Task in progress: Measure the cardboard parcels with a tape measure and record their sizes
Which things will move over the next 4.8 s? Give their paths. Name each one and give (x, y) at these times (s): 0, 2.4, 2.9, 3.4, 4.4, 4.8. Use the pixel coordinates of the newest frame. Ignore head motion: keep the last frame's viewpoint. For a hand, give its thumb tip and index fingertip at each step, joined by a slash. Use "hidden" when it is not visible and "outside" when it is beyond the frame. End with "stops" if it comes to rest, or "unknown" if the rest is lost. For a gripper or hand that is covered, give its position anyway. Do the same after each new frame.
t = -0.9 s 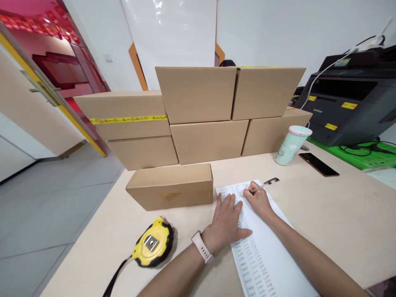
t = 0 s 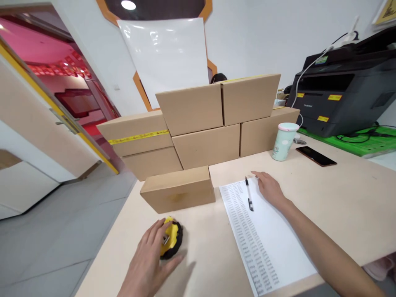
yellow and black tape measure: (170, 238) hidden hidden outside (109, 271) (118, 257)
flat cardboard parcel with white label: (179, 191) (182, 195) (188, 228) (192, 226) stops
right hand: (262, 181)/(252, 172) (177, 158)/(176, 159) (209, 250)/(189, 244) (225, 179)/(219, 169) (216, 200)/(215, 199) (219, 201)/(216, 196)

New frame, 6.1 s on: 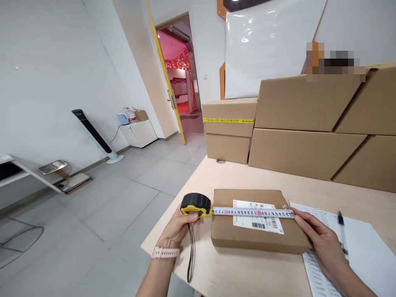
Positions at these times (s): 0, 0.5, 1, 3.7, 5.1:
yellow and black tape measure: (196, 205) (195, 205) (195, 204) outside outside
left hand: (200, 216)/(198, 208) (199, 214)/(197, 207) (199, 214)/(197, 207) outside/(289, 268) outside/(266, 244)
right hand: (295, 218)/(291, 211) (295, 217)/(291, 212) (295, 216)/(291, 213) (253, 192)/(251, 195) (253, 192)/(253, 194)

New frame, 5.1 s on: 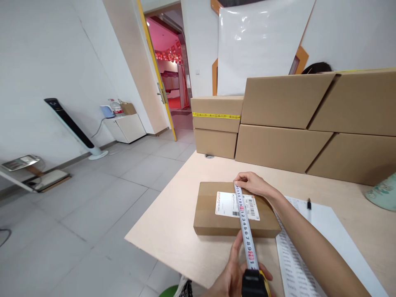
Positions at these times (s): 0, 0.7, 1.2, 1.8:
yellow and black tape measure: (254, 285) (255, 285) (255, 286) (187, 271)
left hand: (241, 296)/(244, 228) (247, 287)/(243, 230) (245, 288)/(243, 230) (183, 249)/(178, 214)
right hand: (236, 184)/(236, 185) (236, 184)/(235, 185) (236, 184)/(235, 185) (275, 186)/(267, 183)

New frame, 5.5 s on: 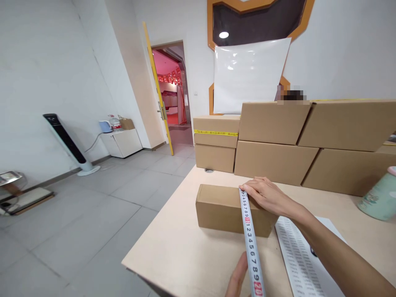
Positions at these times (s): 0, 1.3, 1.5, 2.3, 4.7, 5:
yellow and black tape measure: hidden hidden hidden outside hidden (249, 251)
black and clear pen: (312, 251) (312, 251) (312, 251) (312, 251) (342, 226) (342, 226)
right hand: (244, 186)/(252, 200) (244, 185)/(253, 200) (244, 185)/(253, 200) (290, 255)/(286, 256) (303, 216)/(315, 225) (302, 214)/(312, 223)

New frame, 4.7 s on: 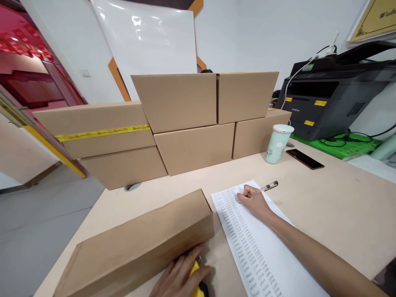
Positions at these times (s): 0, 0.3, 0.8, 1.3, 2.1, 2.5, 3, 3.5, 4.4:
black and clear pen: (263, 189) (263, 190) (257, 183) stops

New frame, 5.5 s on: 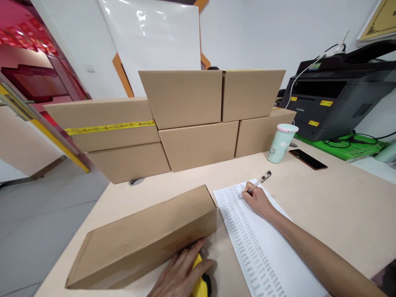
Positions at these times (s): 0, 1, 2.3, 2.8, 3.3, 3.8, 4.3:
yellow and black tape measure: (201, 278) (201, 279) hidden hidden hidden outside outside
flat cardboard parcel with white label: (148, 239) (148, 239) (142, 264) (182, 294) stops
black and clear pen: (259, 181) (264, 181) (243, 197) stops
right hand: (245, 193)/(250, 196) (245, 189)/(248, 193) outside/(161, 243) unknown

